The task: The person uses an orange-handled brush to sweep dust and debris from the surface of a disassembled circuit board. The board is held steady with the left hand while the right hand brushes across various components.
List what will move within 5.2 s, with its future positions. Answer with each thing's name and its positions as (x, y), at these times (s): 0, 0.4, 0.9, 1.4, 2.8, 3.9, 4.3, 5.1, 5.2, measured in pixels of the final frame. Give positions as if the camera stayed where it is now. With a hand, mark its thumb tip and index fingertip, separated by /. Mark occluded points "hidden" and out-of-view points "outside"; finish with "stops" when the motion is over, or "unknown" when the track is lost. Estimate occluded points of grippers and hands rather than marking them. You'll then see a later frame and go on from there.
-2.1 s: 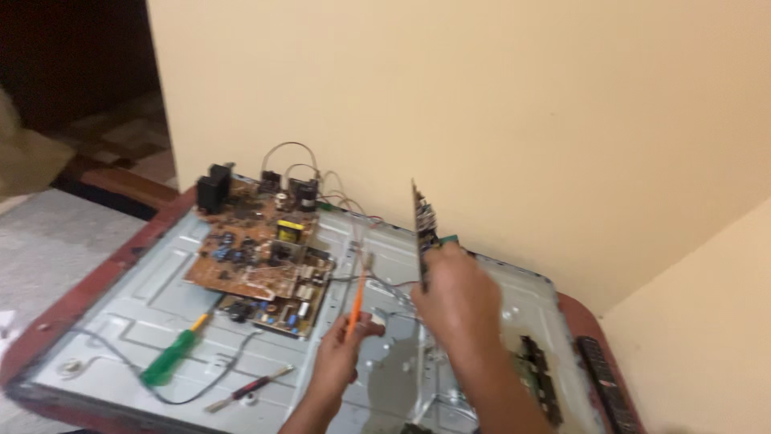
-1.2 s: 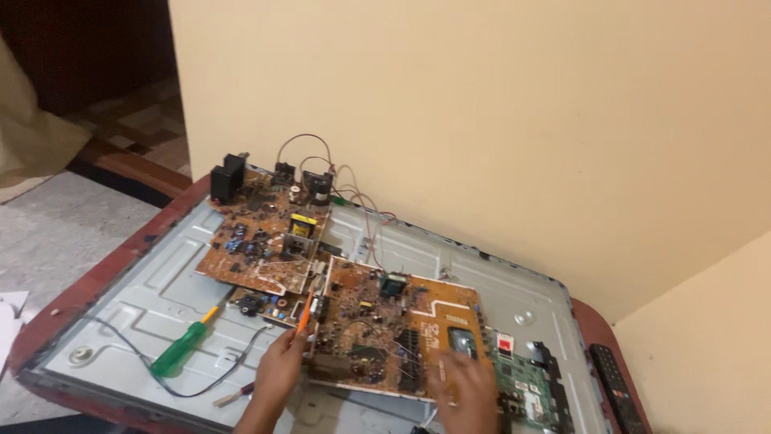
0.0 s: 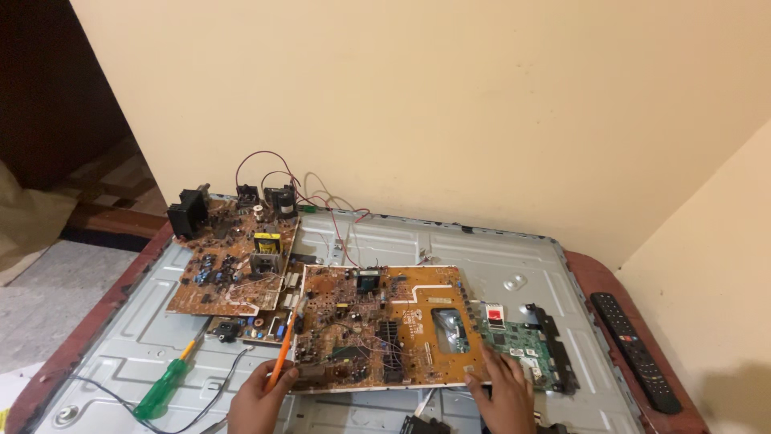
orange toothbrush: (286, 345) (273, 342) (277, 326) (325, 368) (346, 376) (366, 372) (365, 375) (359, 383) (348, 388)
left hand: (294, 370)/(286, 368) (289, 364)/(284, 360) (266, 360)/(264, 350) (301, 425)/(313, 375) (331, 426)/(339, 379) (353, 421)/(356, 374) (351, 426)/(356, 378) outside/(351, 381) outside/(333, 389)
right hand: (468, 378)/(485, 340) (482, 382)/(490, 359) stops

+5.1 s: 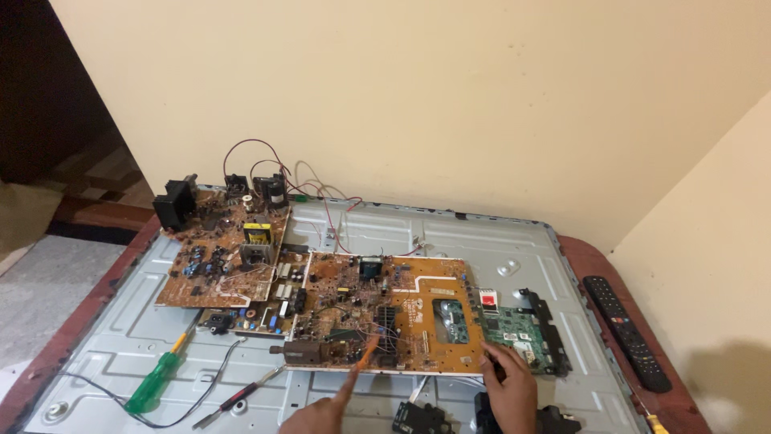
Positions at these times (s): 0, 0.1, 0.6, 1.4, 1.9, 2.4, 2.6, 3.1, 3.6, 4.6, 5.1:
orange toothbrush: (358, 368) (347, 373) (340, 377) (305, 387) (285, 367) (277, 364) (284, 366) (255, 374) (258, 388) (255, 386) (270, 368)
left hand: (337, 421)/(350, 366) (330, 421)/(332, 375) (311, 424)/(326, 391) (278, 422)/(292, 380) (262, 419)/(274, 376) (249, 423)/(264, 377) (261, 411)/(281, 370) (242, 413)/(249, 376) (249, 419)/(256, 389) (248, 407)/(254, 378) (255, 404)/(255, 376)

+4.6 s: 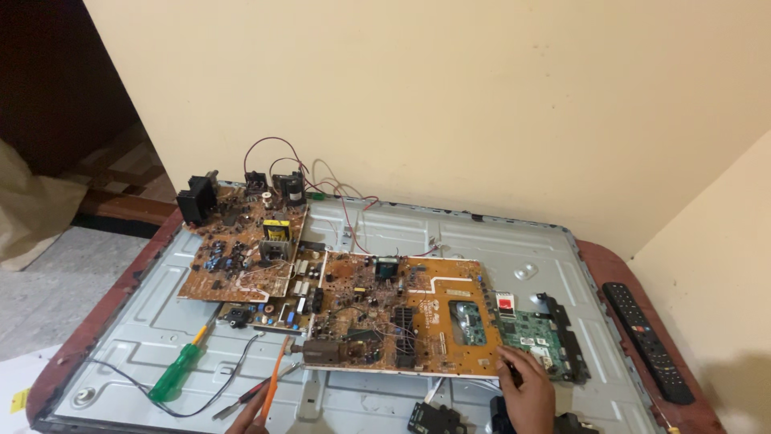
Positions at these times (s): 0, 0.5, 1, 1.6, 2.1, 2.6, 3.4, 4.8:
orange toothbrush: (273, 380) (287, 363) (295, 400) (285, 375) (287, 380) (281, 367) (305, 329) (302, 360)
left hand: (266, 401)/(273, 372) (273, 398)/(273, 370) (276, 408)/(285, 377) (250, 399)/(270, 372) (252, 398)/(273, 369) (252, 386)/(259, 364) (287, 323)/(292, 327) (273, 399)/(282, 376)

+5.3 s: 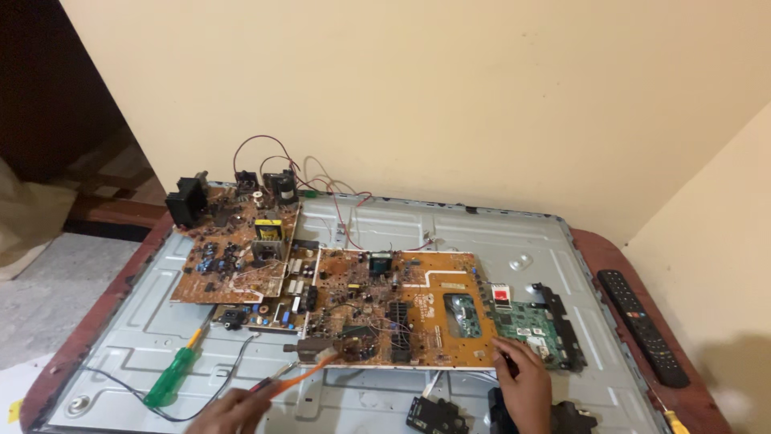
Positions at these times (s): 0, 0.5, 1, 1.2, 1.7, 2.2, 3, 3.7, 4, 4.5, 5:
orange toothbrush: (292, 382) (290, 372) (297, 376) (283, 377) (287, 377) (273, 376) (287, 374) (309, 384) (318, 386) (324, 374) (333, 378)
left hand: (265, 413)/(279, 387) (254, 398)/(270, 370) (267, 392)/(277, 371) (257, 394)/(266, 370) (254, 396)/(266, 371) (246, 394)/(255, 369) (259, 395)/(267, 370) (286, 404)/(279, 401) (309, 404)/(299, 406) (333, 406)/(328, 414) (335, 398)/(335, 412)

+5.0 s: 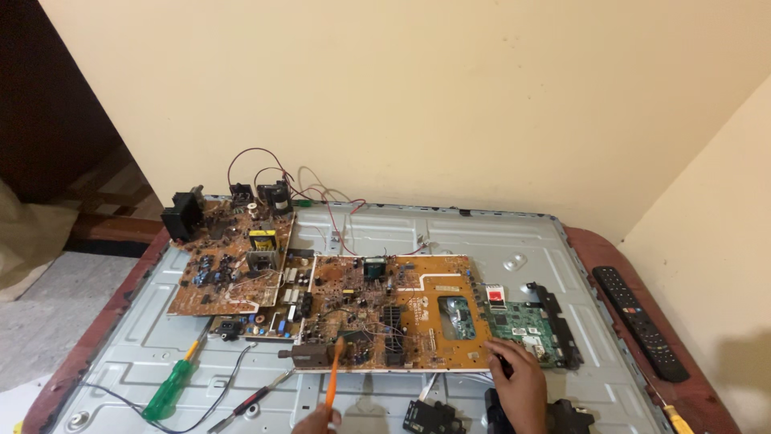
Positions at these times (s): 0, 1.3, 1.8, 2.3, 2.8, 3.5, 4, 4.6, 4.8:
orange toothbrush: (333, 382) (343, 378) (366, 377) (367, 375) (367, 380) (376, 355) (353, 350) (372, 330) (380, 324)
left hand: (336, 403)/(336, 417) (326, 401)/(329, 416) (355, 399)/(353, 408) (355, 391)/(355, 403) (347, 407)/(342, 405) (356, 388)/(359, 361) (339, 385)/(341, 363) (350, 354)/(359, 337) (360, 352)/(369, 329)

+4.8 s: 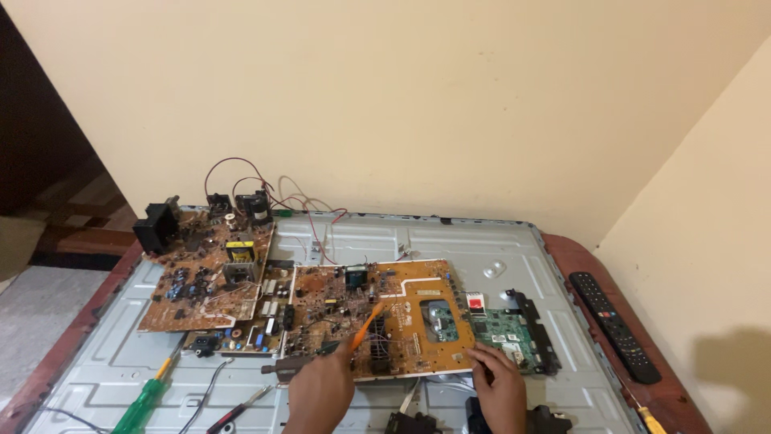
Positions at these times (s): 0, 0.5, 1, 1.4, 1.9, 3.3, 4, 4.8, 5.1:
orange toothbrush: (360, 334) (361, 333) (356, 342) (352, 362) (352, 370) (255, 347) (264, 350) (257, 358) (267, 348)
left hand: (339, 363)/(349, 340) (341, 365)/(348, 337) (334, 371)/(342, 343) (326, 394)/(335, 368) (327, 398)/(333, 373) (244, 365)/(246, 359) (253, 361)/(252, 354) (241, 374)/(254, 372) (258, 363)/(267, 358)

